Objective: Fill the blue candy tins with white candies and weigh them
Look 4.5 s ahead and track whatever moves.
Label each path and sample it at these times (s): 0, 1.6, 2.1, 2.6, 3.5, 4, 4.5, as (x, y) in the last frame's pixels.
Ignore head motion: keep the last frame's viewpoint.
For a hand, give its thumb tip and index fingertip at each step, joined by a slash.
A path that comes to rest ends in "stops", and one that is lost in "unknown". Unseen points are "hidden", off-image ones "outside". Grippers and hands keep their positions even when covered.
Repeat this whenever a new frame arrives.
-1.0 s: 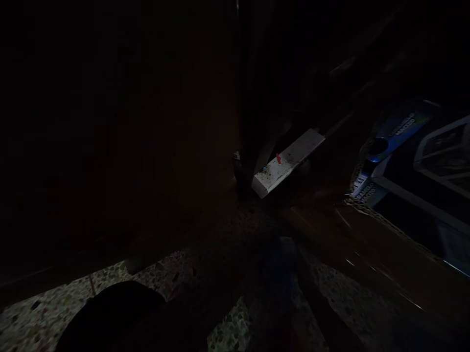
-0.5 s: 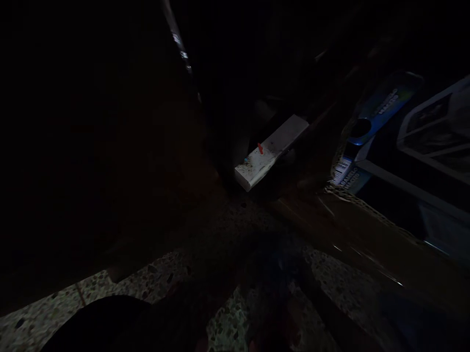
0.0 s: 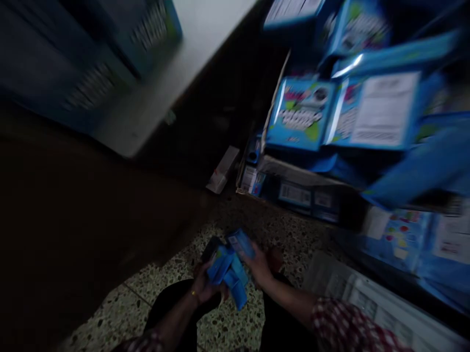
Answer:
blue candy tin: hidden hidden hidden hidden (463, 143) outside outside
left hand: (212, 261)/(223, 265) (428, 54)/(335, 74) (404, 147)/(350, 168) unknown
right hand: (242, 251)/(242, 240) outside outside outside outside outside unknown

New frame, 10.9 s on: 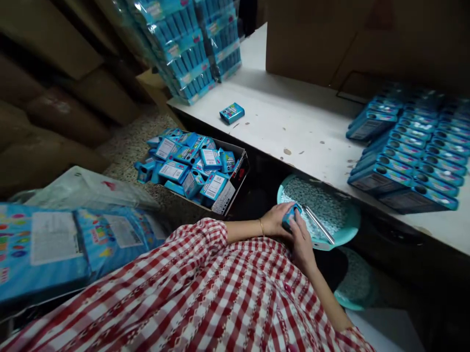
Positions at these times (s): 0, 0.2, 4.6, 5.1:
blue candy tin: (292, 217) (273, 209) (258, 213) (281, 192)
narrow metal scoop: (319, 224) (319, 224) hidden (336, 232)
left hand: (295, 239)/(297, 206) (278, 215)/(279, 206) (255, 233)/(260, 219) (287, 197)/(285, 190)
right hand: (298, 221)/(301, 209) (327, 226)/(331, 221) unknown

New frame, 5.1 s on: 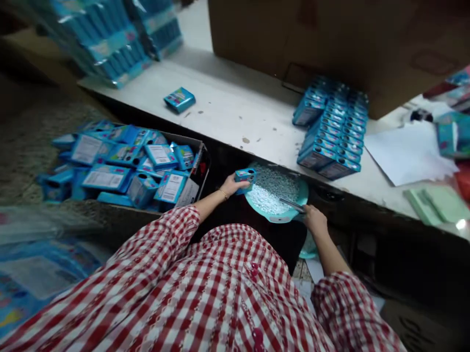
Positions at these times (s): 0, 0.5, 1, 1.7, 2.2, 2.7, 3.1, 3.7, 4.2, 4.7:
blue candy tin: (245, 180) (271, 184) (263, 176) (265, 179) (253, 176) (261, 179) (264, 182) (264, 179) (256, 173) (262, 180)
narrow metal scoop: (292, 204) (274, 194) (286, 186) (292, 187) (275, 195) (281, 182) (285, 180) (296, 192) (269, 191) (281, 181)
left hand: (250, 184)/(248, 177) (272, 187)/(270, 183) (260, 184)/(260, 173) (262, 187)/(265, 176) (254, 185)/(250, 173) (259, 187)/(263, 174) (261, 189)/(267, 177) (261, 187)/(264, 176) (257, 181)/(254, 170) (261, 186)/(265, 176)
right hand: (307, 213)/(301, 209) (274, 196)/(270, 194) (295, 194)/(290, 195) (307, 193)/(301, 193) (279, 196)/(275, 196) (296, 188)/(289, 187) (298, 184)/(292, 188) (310, 200)/(302, 195) (280, 196)/(275, 195) (297, 187)/(289, 185)

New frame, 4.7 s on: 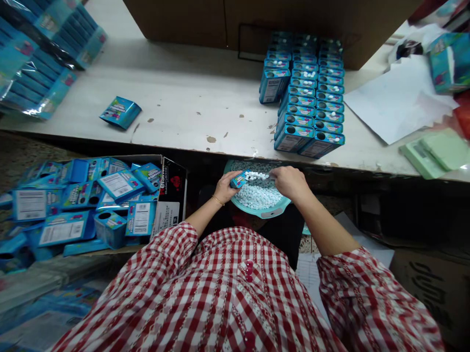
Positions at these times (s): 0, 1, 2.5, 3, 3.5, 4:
blue candy tin: (238, 181) (231, 179) (251, 176) (262, 100) (267, 96) (267, 96)
blue candy tin: (120, 112) (120, 112) (120, 112) (115, 111) (151, 110) (215, 182)
narrow metal scoop: (260, 176) (262, 182) (237, 171) (252, 91) (258, 184) (268, 189)
left hand: (242, 186)/(243, 173) (234, 184)/(231, 172) (254, 195)/(244, 173) (133, 121)/(110, 108) (160, 126)/(137, 92) (206, 170)/(228, 180)
right hand: (278, 179)/(270, 178) (275, 187)/(269, 184) (247, 180)/(250, 163) (265, 93)/(262, 85) (258, 194)/(259, 186) (271, 198)/(271, 192)

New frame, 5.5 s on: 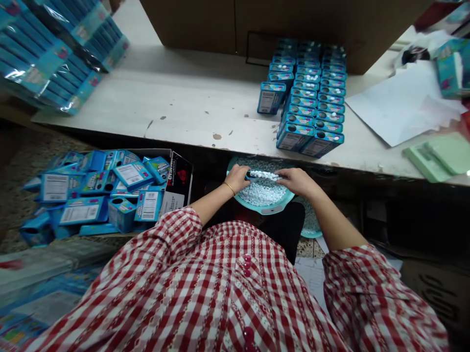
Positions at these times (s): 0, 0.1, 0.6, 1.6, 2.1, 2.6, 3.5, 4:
blue candy tin: (246, 176) (249, 177) (249, 178) (243, 169) (250, 173) (239, 169) (251, 175) (249, 169)
narrow metal scoop: (265, 175) (265, 177) (275, 178) (267, 173) (268, 173) (258, 181) (262, 175) (278, 179)
left hand: (249, 181)/(251, 173) (250, 182)/(253, 176) (249, 185)/(251, 175) (244, 176)/(243, 166) (249, 180)/(251, 170) (240, 174)/(235, 166) (251, 181)/(254, 172) (248, 177)/(248, 168)
right hand: (278, 182)/(273, 176) (275, 181)/(271, 176) (288, 184)/(283, 177) (278, 184)/(274, 177) (279, 178)/(277, 176) (258, 186)/(257, 181) (272, 179)/(273, 179) (288, 186)/(285, 179)

